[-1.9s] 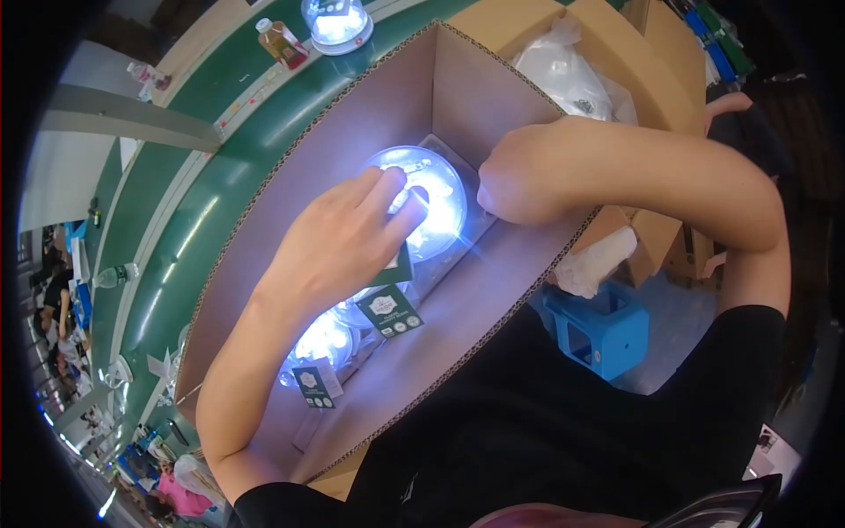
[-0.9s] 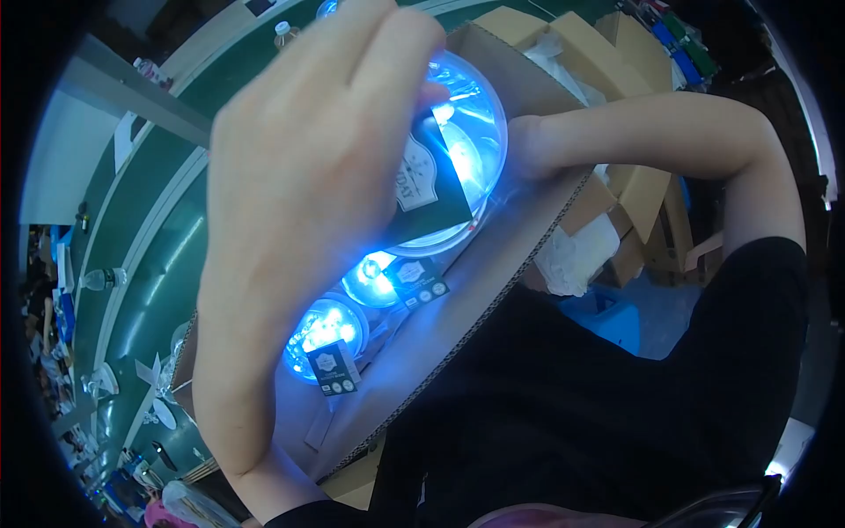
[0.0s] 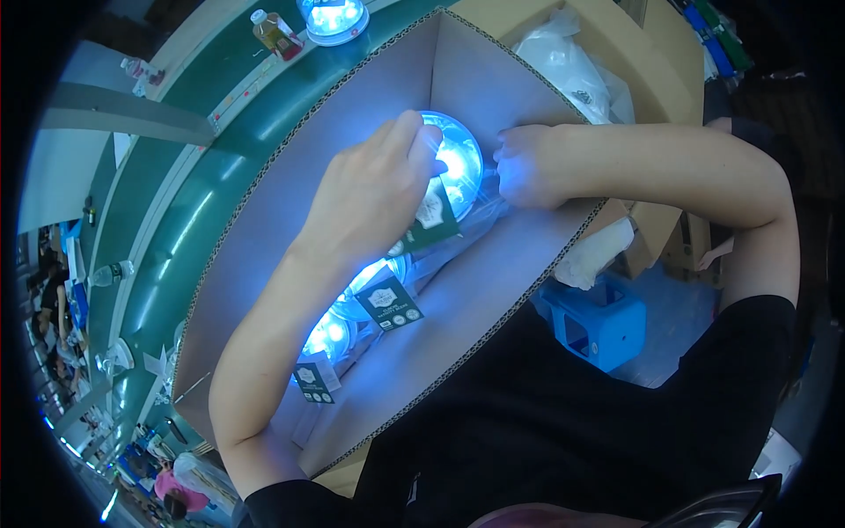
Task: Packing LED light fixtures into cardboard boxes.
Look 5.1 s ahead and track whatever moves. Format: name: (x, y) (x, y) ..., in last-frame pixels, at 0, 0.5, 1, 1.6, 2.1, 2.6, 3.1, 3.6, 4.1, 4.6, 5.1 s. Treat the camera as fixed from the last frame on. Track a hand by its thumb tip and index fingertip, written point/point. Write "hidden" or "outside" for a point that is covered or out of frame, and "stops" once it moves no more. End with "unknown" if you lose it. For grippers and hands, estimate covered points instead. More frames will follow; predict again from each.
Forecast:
clear dome LED lamp with green tag: (440, 172) (434, 212) (421, 221) (436, 221) (427, 223) (435, 219) (450, 207) (447, 195) (443, 191) (451, 179) (439, 193)
left hand: (435, 168)/(424, 148) (441, 265)/(447, 244) (462, 270)/(466, 252) (469, 265)/(472, 247) (459, 265)/(464, 249) (463, 267)/(468, 253) (447, 214)/(448, 196) (434, 196)/(435, 176) (436, 201)/(441, 186) (446, 213)/(454, 190) (273, 370)/(255, 344)
right hand: (538, 193)/(540, 186) (509, 185)/(514, 176) (432, 166)/(410, 175) (448, 153)/(445, 151) (450, 155)/(434, 158) (465, 149)/(453, 146) (497, 160)/(479, 140) (493, 176)/(482, 163) (491, 167)/(478, 152) (454, 157)/(446, 138) (645, 131)/(631, 91)

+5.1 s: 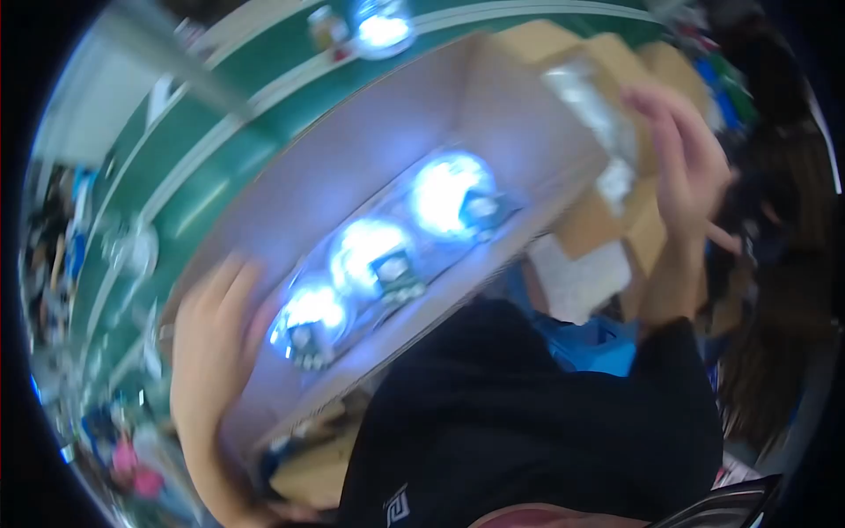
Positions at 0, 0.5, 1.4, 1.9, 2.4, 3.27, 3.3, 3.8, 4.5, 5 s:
long cardboard box: (383, 238) (363, 228) stops
clear plastic bag: hidden (584, 119) (725, 74) (732, 153) (240, 57) (154, 236) (162, 242) (238, 336) (297, 340) (316, 319)
clear plastic bag: hidden hidden hidden hidden (625, 84) (606, 124) (604, 122) (580, 81) stops
left hand: (277, 305)/(268, 273) (261, 376)/(259, 351) (309, 227)/(330, 139) outside (92, 179)/(95, 146) (36, 304)/(42, 282) (40, 301)/(47, 285) (203, 311)/(172, 315) (214, 403)/(203, 401) (236, 414)/(218, 401)
right hand: (635, 127)/(625, 98) (596, 122)/(611, 110) (774, 56)/(772, 52) unknown

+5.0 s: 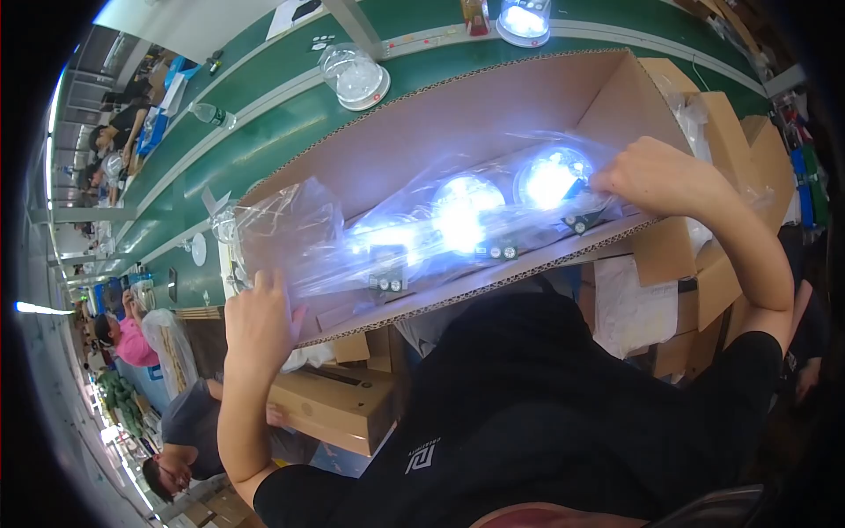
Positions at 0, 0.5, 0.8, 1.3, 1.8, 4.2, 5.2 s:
clear dome LED lamp with green tag: (354, 75) (354, 75) (354, 75) (354, 75) (354, 75) (534, 68) (415, 199)
long cardboard box: (469, 198) (469, 198) (469, 198) (469, 198) (469, 198) (684, 483) (708, 352)
clear plastic bag: (429, 231) (427, 235) (439, 228) (463, 225) (489, 214) hidden hidden
left hand: (287, 306)/(273, 287) (308, 300)/(301, 281) (349, 295)/(351, 230) (371, 280)/(360, 204) (393, 268)/(427, 237) (517, 37)/(522, 38) (346, 183)/(359, 165)
right hand: (625, 188)/(611, 188) (609, 203)/(609, 186) (575, 210)/(546, 171) (603, 206)/(560, 140) (573, 300)/(582, 242) outside (730, 371)/(731, 373)

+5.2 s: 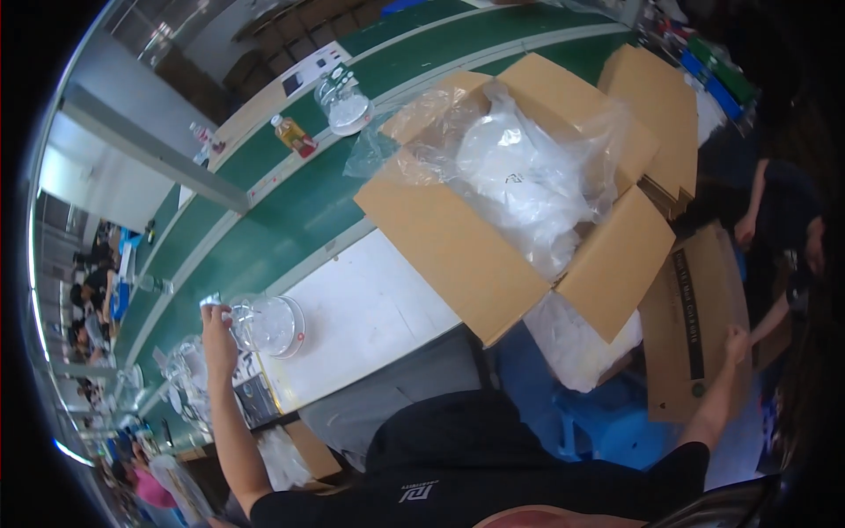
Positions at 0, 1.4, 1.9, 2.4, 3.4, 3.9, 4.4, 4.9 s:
clear dome LED lamp with green tag: (268, 325) (316, 320) (314, 322) (325, 322) (327, 331) (337, 328) (275, 394) (276, 362)
long cardboard box: (693, 323) (668, 331) (668, 331) (668, 331) hidden hidden hidden hidden
left hand: (222, 325)/(226, 310) (285, 322)/(279, 305) (291, 327)/(286, 312) (290, 339)/(288, 325) (291, 375)/(285, 353) (314, 371)/(296, 351) (296, 442)/(284, 437) (259, 416)/(246, 411)
right hand: (732, 323)/(735, 323) (549, 371)/(540, 361) (369, 345)/(373, 327) (367, 343)/(376, 324) (368, 346)/(371, 317) (373, 334)/(367, 310) (283, 408)/(255, 401) (310, 361)/(295, 330)

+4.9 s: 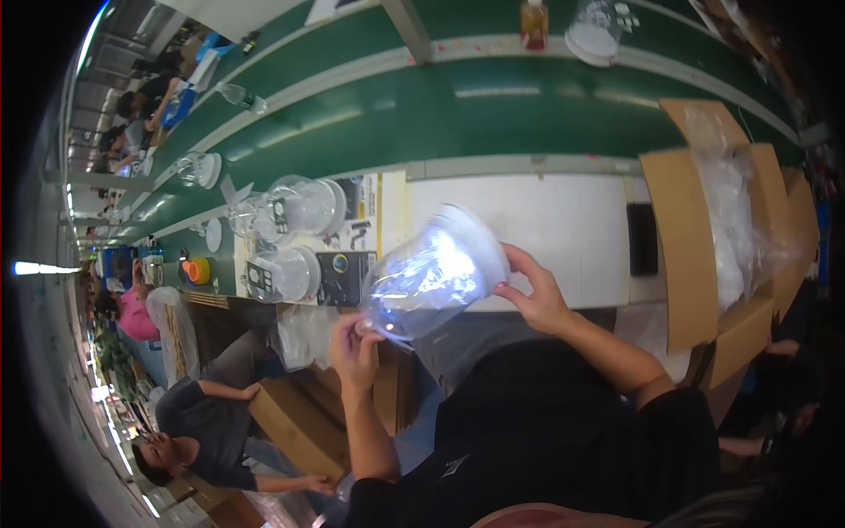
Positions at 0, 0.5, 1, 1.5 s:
clear dome LED lamp with green tag: (436, 271) (454, 104) (473, 28) (476, 27)
left hand: (377, 327)/(360, 316) (447, 75)/(441, 62) (459, 3)/outside outside
right hand: (497, 292)/(495, 250) (508, 230)/(518, 203) stops

